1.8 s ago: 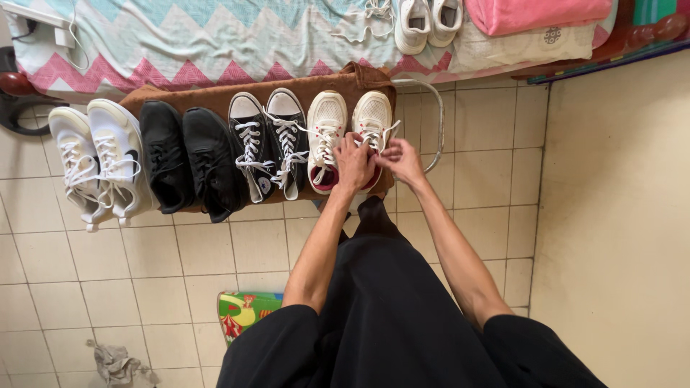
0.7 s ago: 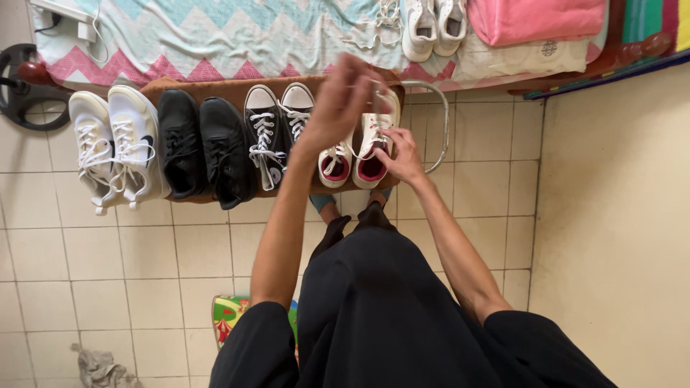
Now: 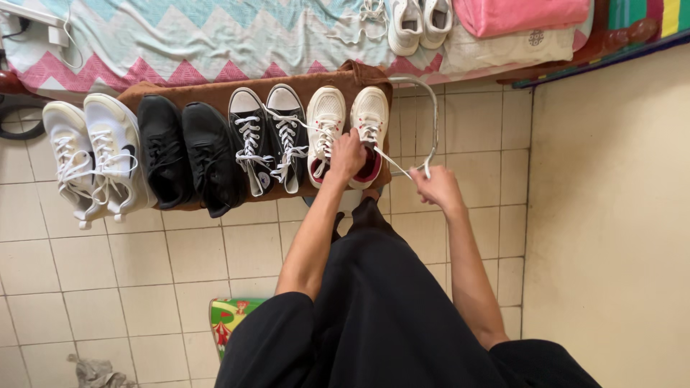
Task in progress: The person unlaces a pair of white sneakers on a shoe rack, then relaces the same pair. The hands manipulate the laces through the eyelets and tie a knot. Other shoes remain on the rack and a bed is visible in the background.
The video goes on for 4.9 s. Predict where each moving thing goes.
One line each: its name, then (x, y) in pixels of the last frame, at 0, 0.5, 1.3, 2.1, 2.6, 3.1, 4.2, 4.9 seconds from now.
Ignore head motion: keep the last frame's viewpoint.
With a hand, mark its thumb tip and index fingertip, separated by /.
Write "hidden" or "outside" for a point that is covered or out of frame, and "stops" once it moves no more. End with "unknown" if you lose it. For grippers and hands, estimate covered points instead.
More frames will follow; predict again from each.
white shoelace: (386, 157) (372, 135) (374, 137) (403, 139) (373, 135) (366, 151) (367, 156) (371, 137)
left hand: (361, 144)/(355, 136) (360, 141)/(354, 141) (373, 165)/(358, 143) (388, 136)/(380, 135) (382, 158)/(373, 151) (367, 160)/(353, 157) (360, 156)/(346, 149) (360, 157)/(344, 137)
right hand: (411, 168)/(421, 181) (378, 148)/(387, 145) (381, 159)/(396, 149) (438, 83)/(432, 64) (369, 123)/(371, 121) (357, 149)/(368, 138) (354, 149)/(358, 145) (364, 155)/(364, 153)

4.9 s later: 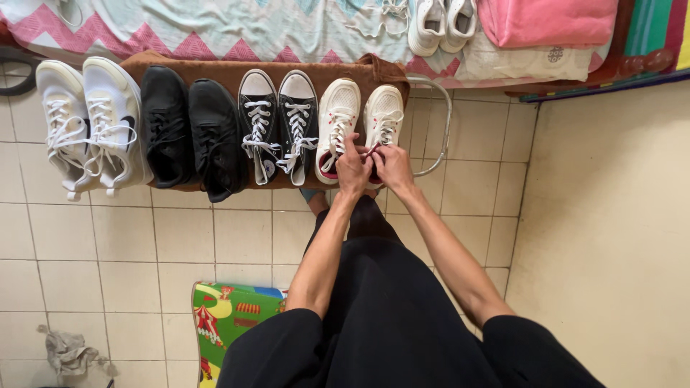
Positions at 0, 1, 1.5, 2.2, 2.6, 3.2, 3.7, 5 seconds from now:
left hand: (370, 155)/(356, 133) (375, 157)/(374, 148) (374, 158)/(369, 147) (378, 156)/(373, 152) (372, 151)/(367, 150) (374, 149)/(370, 153) stops
right hand: (374, 154)/(375, 151) (418, 210)/(426, 196) (384, 148)/(385, 146) (388, 158)/(391, 154) (379, 157)/(382, 151) (379, 163)/(385, 156) (382, 161)/(385, 154) (380, 166)/(383, 167)

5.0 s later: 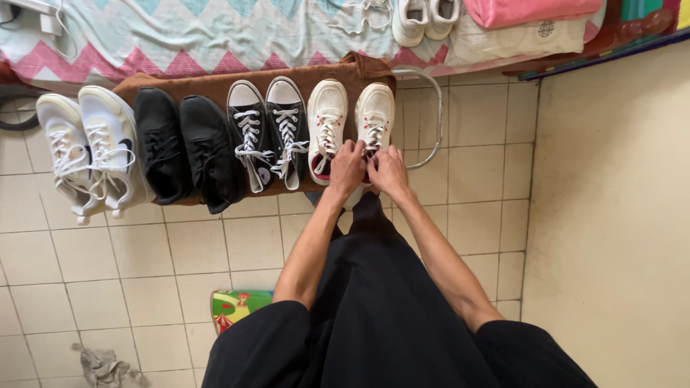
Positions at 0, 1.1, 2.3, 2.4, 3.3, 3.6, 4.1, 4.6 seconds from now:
white shoelace: (373, 137) (391, 140) (378, 137) (378, 136) (376, 144) (374, 147) (375, 148) (385, 157)
left hand: (363, 159)/(362, 148) (329, 129)/(332, 118) (380, 154)/(376, 147) (379, 154)/(376, 148) (361, 169)/(361, 165) (301, 125)/(305, 129) (372, 139)/(374, 140) (371, 160)/(366, 137)
right hand: (371, 160)/(375, 161) (490, 104)/(486, 122) (389, 147)/(392, 138) (387, 148)/(391, 135) (387, 161)/(406, 146) (389, 162)/(408, 142) (376, 165)/(389, 137) (450, 145)/(434, 158)

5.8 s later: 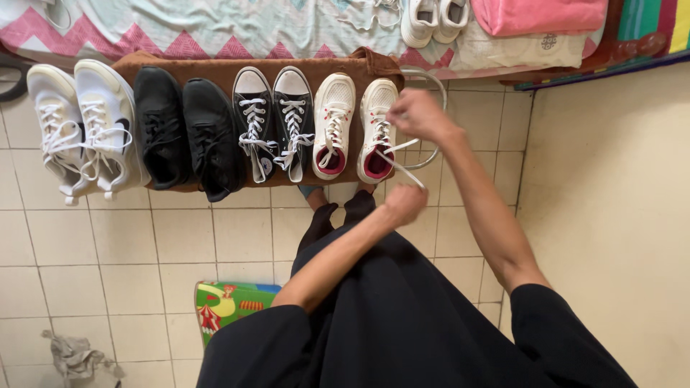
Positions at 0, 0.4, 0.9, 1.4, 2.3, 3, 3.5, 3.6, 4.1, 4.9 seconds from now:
white shoelace: (384, 145) (379, 151) (374, 156) (376, 127) (378, 156) (378, 156) (379, 154) (378, 154) (376, 153) (381, 134)
left hand: (415, 209)/(415, 199) (375, 165)/(362, 155) (373, 161)/(353, 146) (374, 159)/(351, 148) (370, 158)/(366, 153) (367, 159)/(364, 152) (367, 157)/(364, 149) stops
right hand: (389, 118)/(389, 114) (372, 143)/(373, 138) (371, 151)/(373, 144) (358, 150)/(362, 148) (367, 150)/(370, 147) (367, 150)/(368, 148) (366, 148)/(367, 146) (365, 147)/(366, 146) (365, 148)/(364, 143) (375, 153)/(376, 151)

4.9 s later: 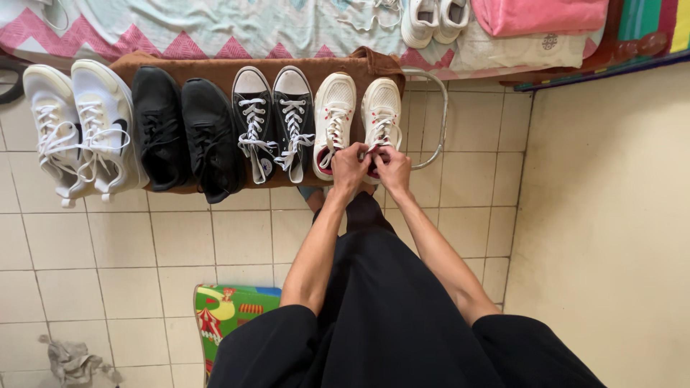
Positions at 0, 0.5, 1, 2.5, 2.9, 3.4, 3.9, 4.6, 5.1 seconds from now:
white shoelace: (381, 133) (379, 147) (378, 144) (377, 136) (377, 135) (378, 135) (379, 135) (378, 142) (377, 143)
left hand: (370, 153)/(366, 147) (365, 153)/(360, 152) (367, 155)/(367, 146) (368, 145)/(360, 145) (366, 149)/(362, 144) (366, 151)/(363, 148) (364, 168)/(364, 151) (364, 153)/(364, 149) (366, 152)/(363, 149)
right hand: (375, 152)/(375, 150) (410, 205)/(415, 204) (406, 204)/(416, 193) (371, 165)/(375, 158) (374, 159)/(377, 153) (373, 156)/(378, 151) (372, 157)/(379, 156) (391, 165)/(396, 161) (387, 164)/(390, 165)

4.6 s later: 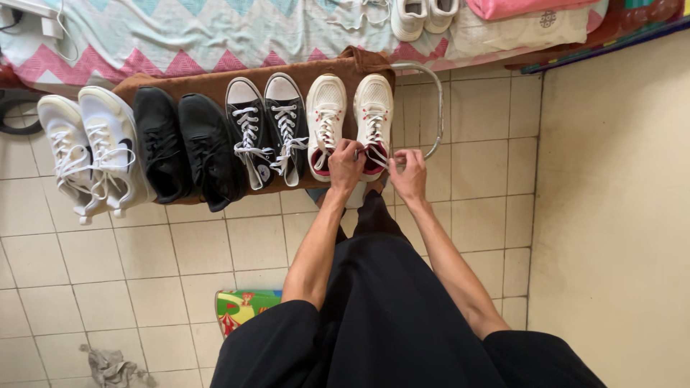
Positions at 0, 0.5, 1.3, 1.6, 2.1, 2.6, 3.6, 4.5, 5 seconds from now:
left hand: (361, 151)/(361, 146) (363, 149)/(360, 147) (369, 167)/(369, 161) (354, 186)/(353, 178) (373, 161)/(373, 154) (377, 142)/(373, 137) (382, 141)/(378, 138) (377, 153)/(375, 150) (375, 151)/(375, 148)
right hand: (391, 160)/(397, 156) (386, 160)/(389, 160) (391, 156)/(386, 172) (402, 135)/(402, 149) (446, 103)/(437, 107) (407, 147)/(401, 141) (392, 148)/(390, 147) stops

